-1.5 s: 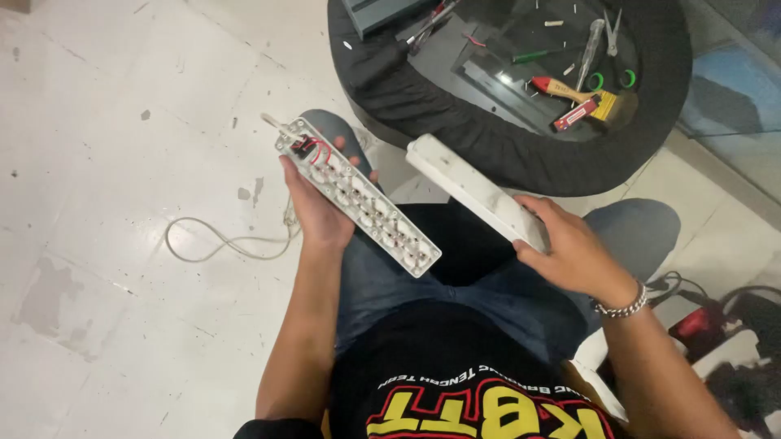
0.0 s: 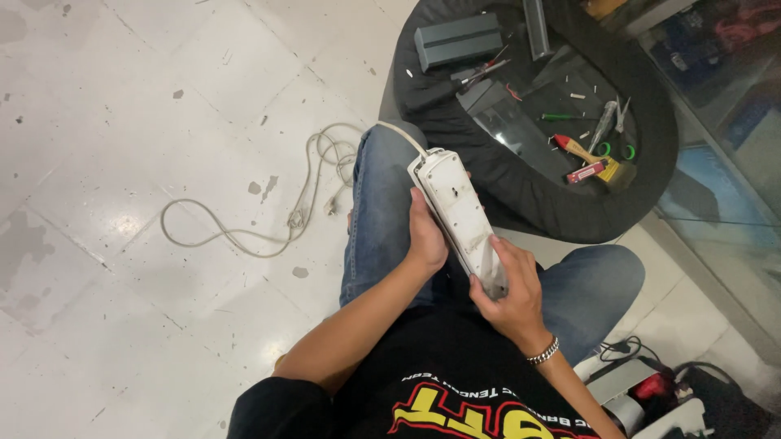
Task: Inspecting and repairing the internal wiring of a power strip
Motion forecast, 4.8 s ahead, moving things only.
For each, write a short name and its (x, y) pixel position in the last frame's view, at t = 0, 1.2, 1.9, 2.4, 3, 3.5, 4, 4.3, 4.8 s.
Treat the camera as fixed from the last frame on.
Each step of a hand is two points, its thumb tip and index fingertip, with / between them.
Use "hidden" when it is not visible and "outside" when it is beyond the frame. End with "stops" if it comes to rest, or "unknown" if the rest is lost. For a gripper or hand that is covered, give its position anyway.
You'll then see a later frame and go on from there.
white power strip body with cord: (442, 226) (468, 236) (539, 250) (535, 257) (531, 238) (536, 259) (526, 257) (523, 258) (530, 262)
white power strip back cover: (465, 223) (494, 235) (566, 235) (558, 245) (564, 233) (576, 261) (566, 263) (562, 269) (562, 269)
left hand: (427, 185)/(457, 165) (452, 208)/(463, 176) (493, 195)/(481, 168) (512, 228)/(491, 174) (534, 275)/(513, 201) (540, 305)/(532, 221) (525, 292)/(525, 236) (514, 287)/(538, 250) (523, 289)/(542, 232)
right hand: (472, 273)/(492, 237) (490, 256)/(510, 214) (564, 213)/(550, 176) (562, 253)/(555, 179) (577, 284)/(592, 230) (577, 305)/(585, 251) (563, 302)/(580, 255) (560, 301)/(570, 268) (565, 305)/(571, 280)

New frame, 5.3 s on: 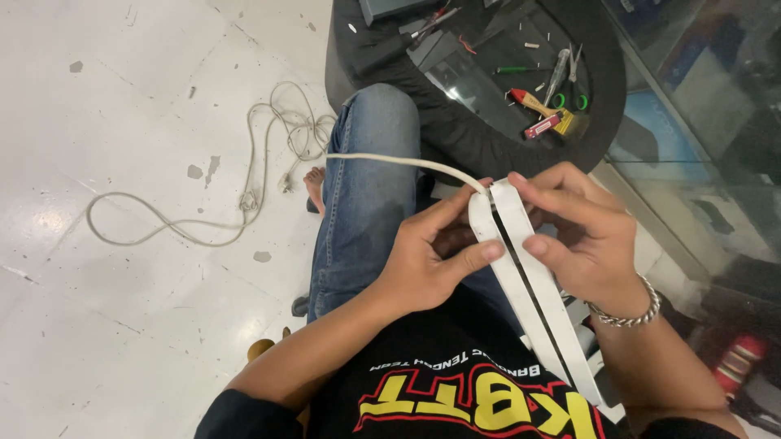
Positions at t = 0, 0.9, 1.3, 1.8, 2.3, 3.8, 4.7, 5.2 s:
white power strip body with cord: (519, 290) (536, 301) (534, 303) (534, 301) (524, 298) (400, 298) (392, 303) (412, 283)
white power strip back cover: (545, 288) (613, 306) (611, 313) (595, 320) (606, 277) (529, 141) (524, 152) (524, 152)
left hand: (497, 249)/(488, 182) (500, 246)/(470, 187) (497, 248)/(474, 175) (499, 269)/(491, 191) (475, 227)/(481, 172) (470, 225)/(481, 152) (472, 218)/(466, 168) (470, 210)/(471, 163)
right hand: (525, 242)/(520, 181) (549, 203)/(527, 167) (551, 203)/(526, 165) (551, 230)/(546, 176) (569, 203)/(553, 155) (519, 207)/(508, 191) (485, 205)/(489, 200) (488, 198)/(475, 187)

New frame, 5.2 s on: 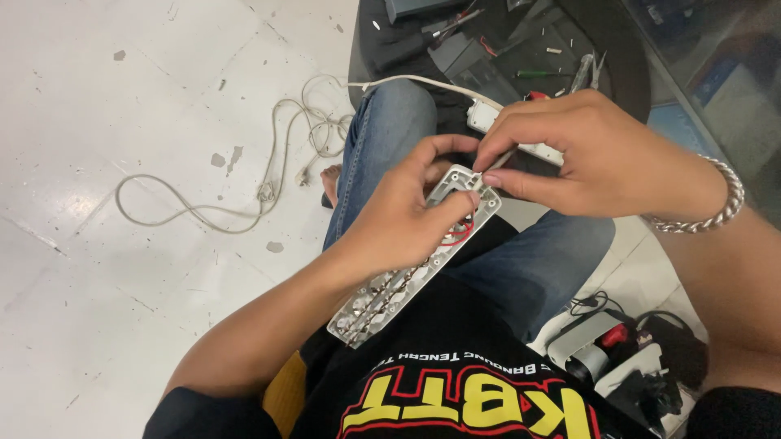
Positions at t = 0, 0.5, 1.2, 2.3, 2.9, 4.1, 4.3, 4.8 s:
white power strip body with cord: (412, 262) (410, 260) (420, 259) (419, 260) (415, 258) (400, 213) (406, 200) (418, 201)
white power strip back cover: (519, 134) (519, 134) (519, 134) (519, 134) (519, 134) (529, 133) (529, 128) (477, 206)
left hand: (474, 194)/(478, 149) (466, 189)/(466, 138) (468, 209)/(463, 152) (449, 205)/(445, 160) (448, 201)/(449, 155) (398, 136)/(383, 100) (390, 119)/(382, 91) (401, 133)/(398, 106)
right hand: (492, 183)/(480, 171) (501, 144)/(512, 121) (477, 203)/(468, 183) (462, 227)/(468, 170) (462, 225)/(467, 165) (514, 146)/(513, 116) (515, 144)/(515, 113) (470, 198)/(474, 165)

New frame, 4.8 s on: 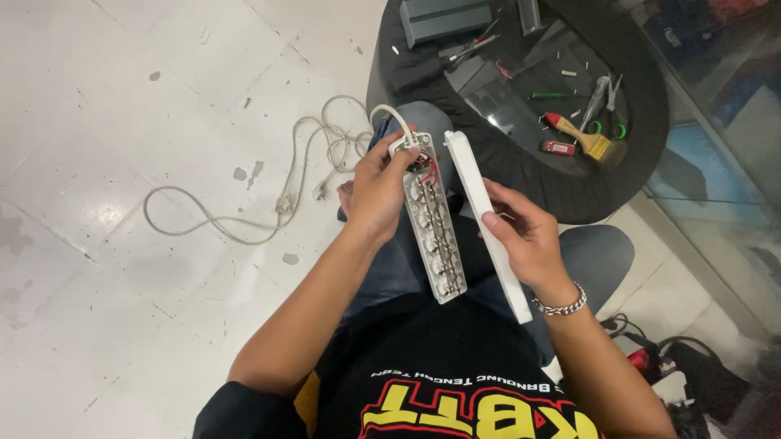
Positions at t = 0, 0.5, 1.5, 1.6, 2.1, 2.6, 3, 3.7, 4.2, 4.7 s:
white power strip body with cord: (430, 219) (430, 226) (497, 256) (496, 261) (519, 257) (512, 266) (480, 234) (444, 198) (428, 204) (438, 213)
white power strip back cover: (488, 226) (464, 229) (526, 252) (522, 257) (553, 256) (546, 269) (499, 233) (465, 196) (442, 200) (454, 211)
left hand: (414, 155)/(412, 129) (411, 167)/(423, 135) (499, 212)/(478, 148) (500, 220)/(482, 156) (536, 286)/(511, 204) (533, 318)/(508, 221) (478, 143)/(475, 121) (430, 98)/(463, 90) (421, 151)/(428, 128) (445, 179)/(446, 152)
right hand: (481, 218)/(485, 185) (456, 231)/(474, 194) (525, 275)/(542, 209) (528, 284)/(544, 218) (532, 299)/(569, 241) (524, 316)/(548, 267) (513, 237)/(498, 206) (457, 253)/(474, 243) (446, 259)/(461, 238) (544, 127)/(554, 128)

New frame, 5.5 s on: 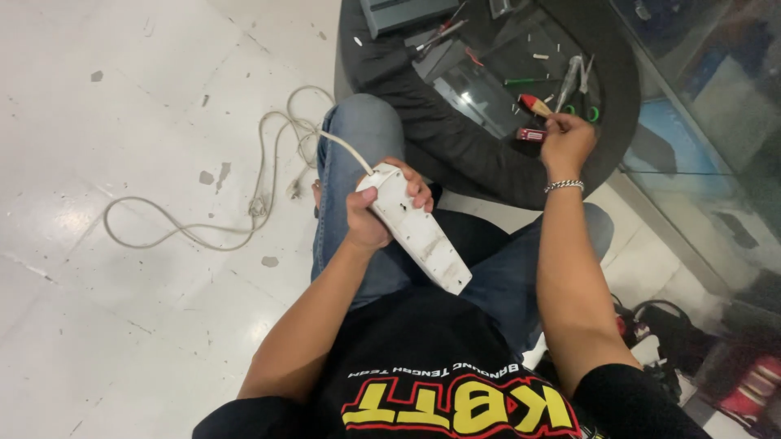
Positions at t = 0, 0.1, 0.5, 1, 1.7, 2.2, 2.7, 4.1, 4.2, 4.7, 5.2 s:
white power strip back cover: (419, 229) (419, 229) (418, 232) (418, 236) (415, 236) (417, 235) (425, 232) (435, 241) (433, 242) (430, 228) (428, 230)
small screw: hidden hidden hidden (445, 164) (394, 186) (399, 181) hidden hidden hidden hidden hidden
left hand: (372, 194)/(409, 177) (375, 194)/(410, 178) (373, 193)/(409, 177) (369, 195)/(414, 181) (366, 192)/(409, 179) (367, 192)/(406, 180) (367, 186)/(412, 178) (382, 163)/(414, 163) (383, 162)/(415, 163) (378, 172)/(422, 169) (375, 176)/(413, 175)
right hand: (548, 122)/(548, 117) (539, 126)/(542, 122) (517, 111)/(522, 108) (447, 166)/(449, 163) (397, 190)/(395, 183) (403, 181)/(405, 174) (557, 121)/(559, 116) (402, 191)/(400, 194) (394, 197)/(396, 198) (519, 138)/(522, 134) (521, 97)/(526, 85)

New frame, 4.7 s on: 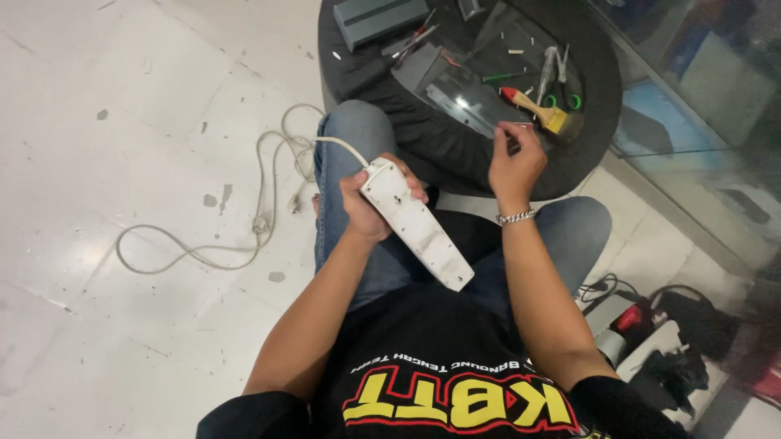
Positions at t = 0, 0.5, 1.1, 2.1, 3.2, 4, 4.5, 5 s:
white power strip body with cord: (414, 227) (410, 229) (399, 243) (405, 240) (405, 230) (385, 223) stops
white power strip back cover: (417, 224) (414, 226) (402, 242) (407, 239) (407, 229) (388, 222) stops
small screw: hidden hidden hidden hidden hidden (515, 98) (516, 97) (425, 164)
left hand: (362, 175)/(405, 169) (358, 178)/(394, 174) (337, 166)/(379, 168) (345, 163)/(399, 162) (343, 182)/(408, 176) (316, 170)/(384, 167) (317, 174)/(384, 166) (318, 177)/(385, 165)
right hand: (499, 130)/(500, 126) (501, 92)/(504, 79) (505, 86)/(509, 83) (416, 219)/(419, 214) (416, 230)/(416, 217) (519, 102)/(522, 102) (516, 105)/(525, 96) (431, 165)/(430, 164)

